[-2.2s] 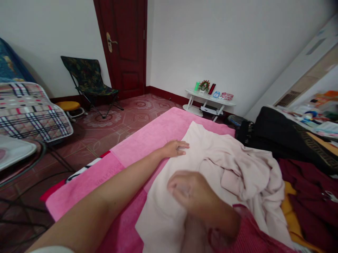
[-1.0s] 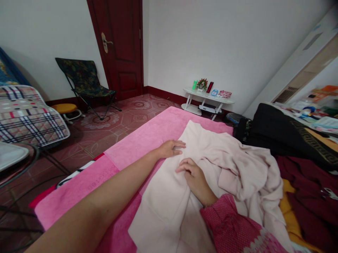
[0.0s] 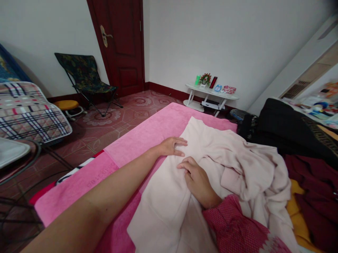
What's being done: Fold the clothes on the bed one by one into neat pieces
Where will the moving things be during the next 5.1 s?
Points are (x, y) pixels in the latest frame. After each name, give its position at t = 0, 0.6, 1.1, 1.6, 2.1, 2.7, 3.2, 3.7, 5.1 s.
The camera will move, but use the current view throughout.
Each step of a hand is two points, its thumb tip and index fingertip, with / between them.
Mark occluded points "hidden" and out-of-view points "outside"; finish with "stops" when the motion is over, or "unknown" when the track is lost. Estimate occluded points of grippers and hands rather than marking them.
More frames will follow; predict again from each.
pale pink sweatshirt: (214, 177) (214, 177) (214, 177) (221, 191) (221, 195) (207, 187) (212, 183) (219, 174) (222, 172)
left hand: (184, 157)/(188, 146) (185, 152)/(187, 146) (189, 158)/(190, 147) (207, 184)/(207, 167) (205, 167)/(205, 152) (191, 144)/(196, 145) (185, 136)/(186, 138) (198, 143)/(198, 141) (205, 125)/(200, 124)
right hand: (189, 175)/(177, 172) (180, 171)/(180, 156) (260, 179)/(262, 168) (257, 187)/(273, 207) (241, 174)/(244, 177) (211, 178)/(211, 169) (186, 226)/(175, 212) (167, 199)/(167, 177) (164, 197)/(165, 185)

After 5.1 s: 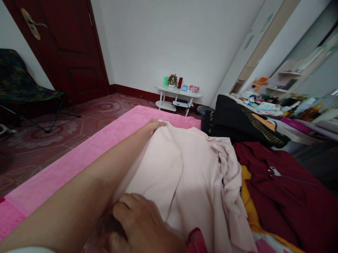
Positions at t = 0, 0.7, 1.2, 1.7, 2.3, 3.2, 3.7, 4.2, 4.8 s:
pale pink sweatshirt: (182, 179) (180, 182) (179, 180) (179, 180) (181, 176) (167, 203) (178, 204) (162, 244) (172, 208)
left hand: (168, 127)/(164, 125) (154, 146)/(154, 132) (168, 142)/(168, 134) (165, 136)/(164, 130) (164, 128)/(163, 126) (163, 183)/(162, 160) (160, 181)/(162, 164) (157, 195)/(167, 182) (158, 183)/(166, 163)
right hand: (103, 248)/(111, 224) (126, 202)/(126, 209) outside/(112, 252) outside/(110, 252) outside/(107, 246) (171, 189)/(171, 174) (257, 222)/(265, 239) (291, 91)/(283, 96) outside

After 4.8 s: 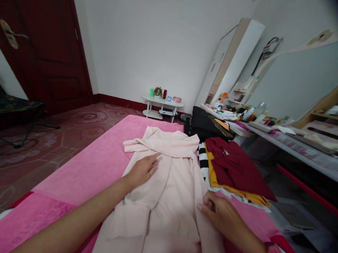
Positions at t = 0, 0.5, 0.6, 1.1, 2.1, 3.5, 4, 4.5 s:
pale pink sweatshirt: (166, 183) (167, 178) (169, 178) (167, 177) (161, 168) hidden (163, 176) (163, 178)
left hand: (156, 166)/(160, 153) (162, 150)/(164, 150) (163, 146)/(165, 146) (169, 116)/(170, 117) (143, 143)/(143, 137) unknown
right hand: (202, 205)/(208, 209) (204, 203)/(211, 210) (208, 199)/(217, 207) (194, 180)/(201, 191) (180, 141)/(179, 139) (171, 170)/(172, 159) (195, 157)/(189, 155) (181, 173)/(180, 161)

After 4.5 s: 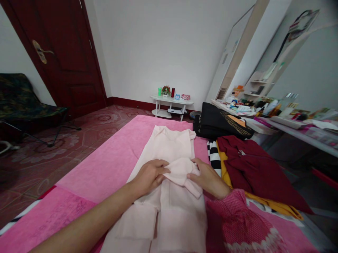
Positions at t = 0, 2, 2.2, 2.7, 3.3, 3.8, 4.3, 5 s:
pale pink sweatshirt: (169, 179) (169, 159) (171, 159) (168, 169) (164, 169) (168, 168) (165, 170) (165, 184)
left hand: (166, 175)/(173, 174) (181, 174)/(173, 148) (181, 174)/(172, 148) (180, 173)/(171, 149) (160, 138)/(162, 135) (165, 127)/(163, 126) (158, 130)/(157, 129) (126, 197)/(142, 182)
right hand: (189, 175)/(188, 162) (185, 129)/(186, 127) (182, 135)/(183, 131) (175, 144)/(179, 139) (174, 158)/(174, 149) (174, 158)/(174, 148) (174, 158)/(175, 148) (197, 194)/(182, 182)

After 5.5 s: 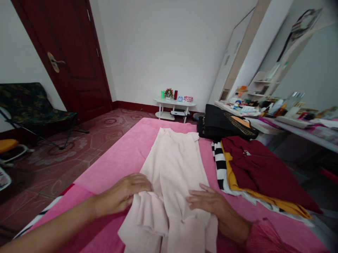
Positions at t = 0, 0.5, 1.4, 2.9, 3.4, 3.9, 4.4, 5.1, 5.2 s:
pale pink sweatshirt: (175, 183) (178, 145) (177, 154) (176, 152) (176, 154) (176, 150) stops
left hand: (144, 203)/(157, 196) (155, 136)/(157, 135) (152, 143)/(150, 148) (146, 153)/(147, 159) (149, 153)/(149, 153) (175, 160)/(176, 160) (176, 155)/(175, 147) (173, 139)/(171, 133) (167, 135)/(162, 133)
right hand: (200, 218)/(189, 210) (200, 139)/(196, 138) (198, 149)/(203, 144) (205, 168)/(205, 171) (206, 167)/(205, 169) (192, 157)/(194, 150) (184, 151)/(183, 145) (191, 142)/(194, 137) (194, 142)/(200, 138)

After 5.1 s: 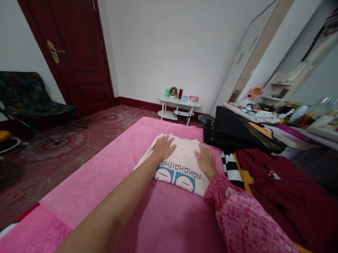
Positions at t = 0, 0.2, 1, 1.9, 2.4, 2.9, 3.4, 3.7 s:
pale pink sweatshirt: (180, 162) (181, 162) (199, 154) (186, 211) (180, 201) (180, 197) (184, 211) outside
left hand: (175, 145)/(173, 138) (169, 141)/(163, 136) (160, 145)/(161, 133) (164, 197)/(166, 187) (148, 193)/(147, 190) (150, 182)/(143, 174) (152, 193)/(151, 181) (177, 188)/(174, 179)
right hand: (197, 151)/(201, 145) (201, 152)/(208, 147) (226, 172)/(224, 159) (214, 218)/(202, 208) (213, 204)/(209, 199) (213, 200)/(220, 187) (207, 220)/(203, 193) outside/(302, 232)

